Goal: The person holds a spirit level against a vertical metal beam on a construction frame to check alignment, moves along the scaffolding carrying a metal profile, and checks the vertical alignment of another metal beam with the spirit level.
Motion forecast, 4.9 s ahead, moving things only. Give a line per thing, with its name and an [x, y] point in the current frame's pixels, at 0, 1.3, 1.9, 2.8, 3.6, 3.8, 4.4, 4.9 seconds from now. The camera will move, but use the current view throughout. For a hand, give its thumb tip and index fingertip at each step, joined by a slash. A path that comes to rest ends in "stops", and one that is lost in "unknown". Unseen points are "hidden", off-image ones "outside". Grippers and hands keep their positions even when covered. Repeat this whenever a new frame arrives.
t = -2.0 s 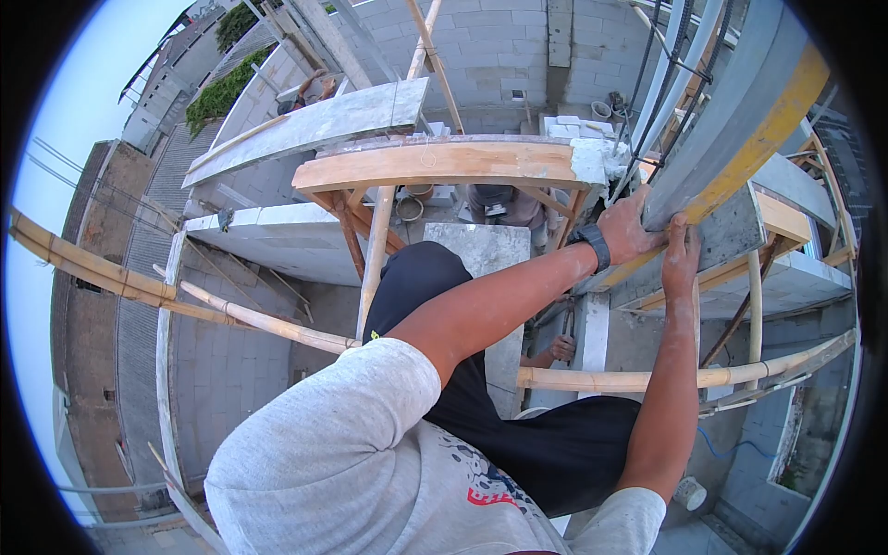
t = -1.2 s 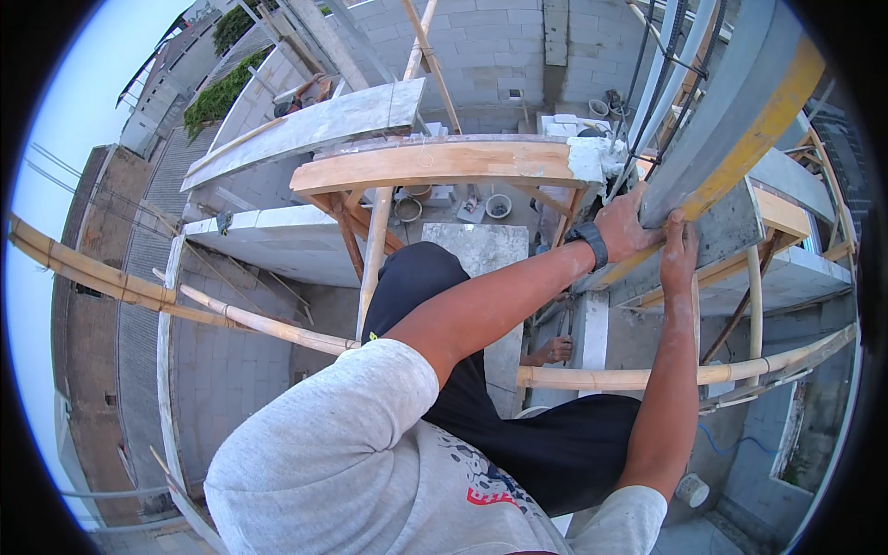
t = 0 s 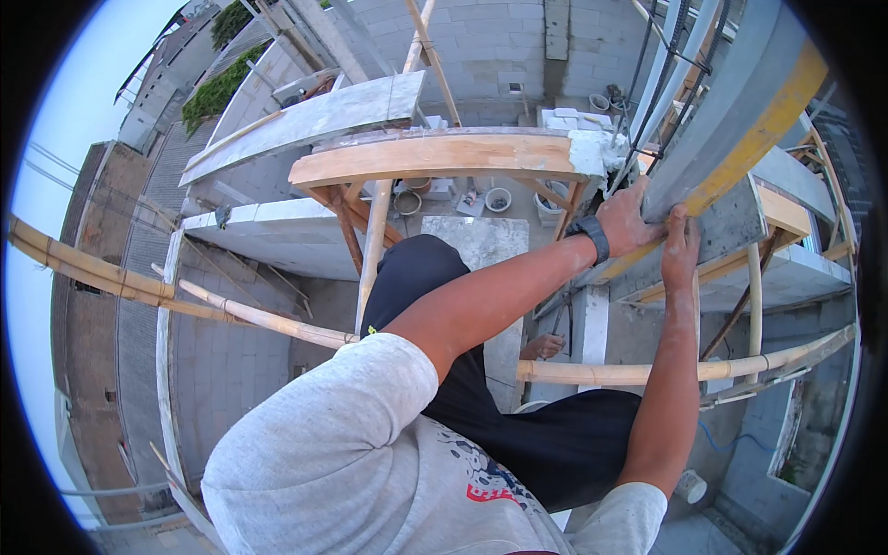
yellow spirit level: [692, 204] [684, 204] [676, 208] [677, 207] [676, 207] [678, 207] [674, 206] [668, 199]
left hand: [671, 230]/[649, 193] [669, 228]/[659, 188] [667, 227]/[663, 197] [667, 229]/[660, 191] [663, 225]/[660, 198] [662, 225]/[660, 199] [657, 226]/[655, 200] [653, 234]/[645, 190]
right hand: [675, 206]/[667, 212] [669, 203]/[667, 210] [670, 204]/[671, 207] [671, 204]/[670, 201] [671, 204]/[668, 201] [673, 204]/[670, 202] [670, 201]/[668, 196] [666, 196]/[672, 190]

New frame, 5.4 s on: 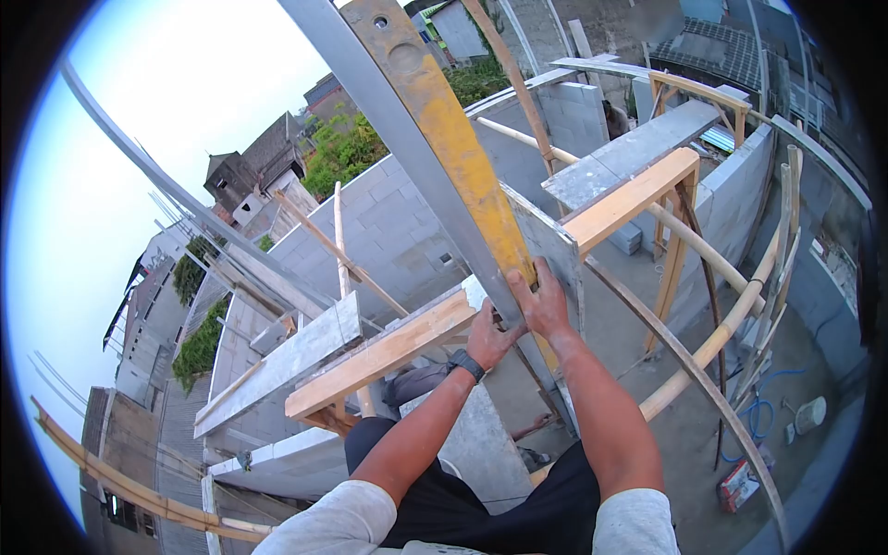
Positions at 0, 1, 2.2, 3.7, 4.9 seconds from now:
yellow spirit level: [520, 271] [524, 270] [533, 276] [532, 297] [533, 290]
left hand: [530, 325]/[507, 296] [533, 341]/[516, 329] [539, 340]/[519, 333] stops

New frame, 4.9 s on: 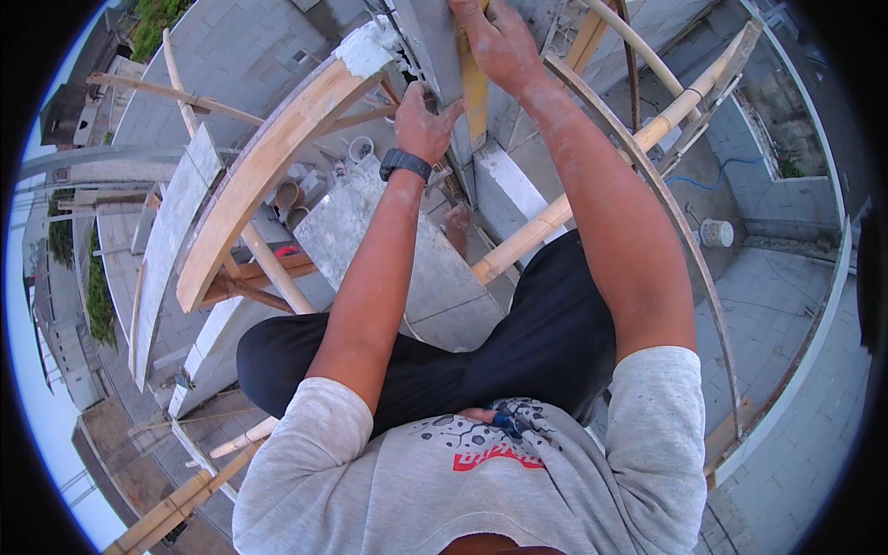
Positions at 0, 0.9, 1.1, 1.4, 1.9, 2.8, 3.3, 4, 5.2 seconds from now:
yellow spirit level: [472, 28] [471, 27] [471, 26] [470, 25] [471, 26] [470, 23] [470, 23] [470, 23] [456, 6]

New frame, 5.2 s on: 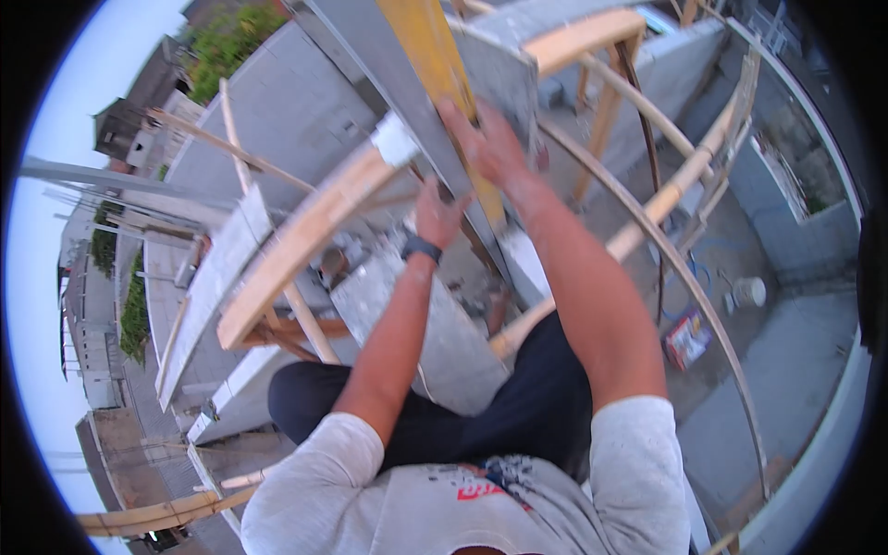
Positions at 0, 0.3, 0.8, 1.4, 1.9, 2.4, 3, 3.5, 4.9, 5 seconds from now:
yellow spirit level: [457, 108] [452, 112] [447, 101] [446, 97] [447, 101] [511, 107] hidden hidden hidden hidden
left hand: [472, 194]/[449, 180] [472, 195]/[451, 180] [474, 192]/[440, 171] [473, 195]/[441, 173] [464, 193]/[443, 171] [483, 194]/[456, 167] [232, 234]/[216, 228] unknown
right hand: [440, 108]/[463, 100] [438, 113]/[460, 102] [440, 97]/[452, 98] [441, 94]/[450, 98] [434, 103]/[449, 99] [486, 109]/[503, 94] unknown

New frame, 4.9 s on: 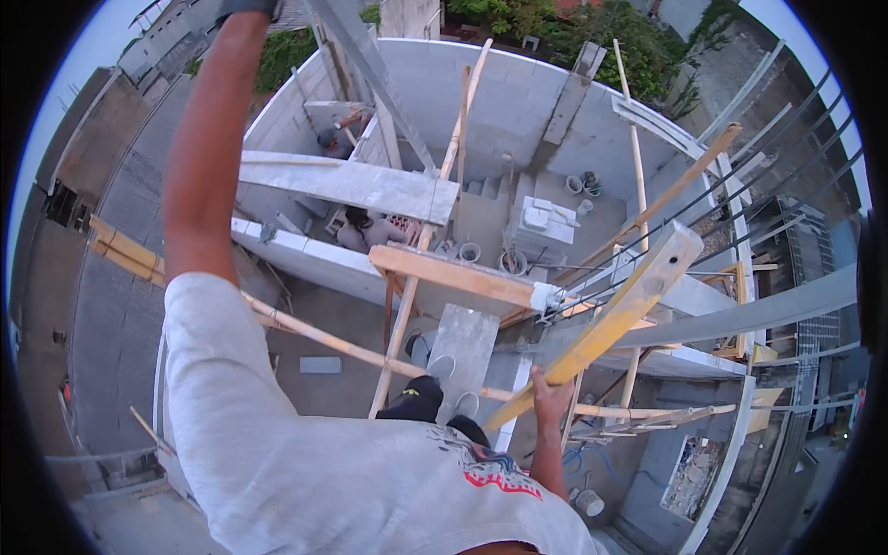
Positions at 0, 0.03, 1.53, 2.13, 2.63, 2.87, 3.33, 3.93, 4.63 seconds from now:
yellow spirit level: [566, 368] [565, 366] [472, 404] [463, 416] [452, 410] [455, 415] [488, 373] [480, 338] [469, 335]
long silver metal profile: [357, 64] [352, 61] [311, 427] [262, 456] [246, 440] [249, 435] [259, 414] [328, 356] [361, 372]

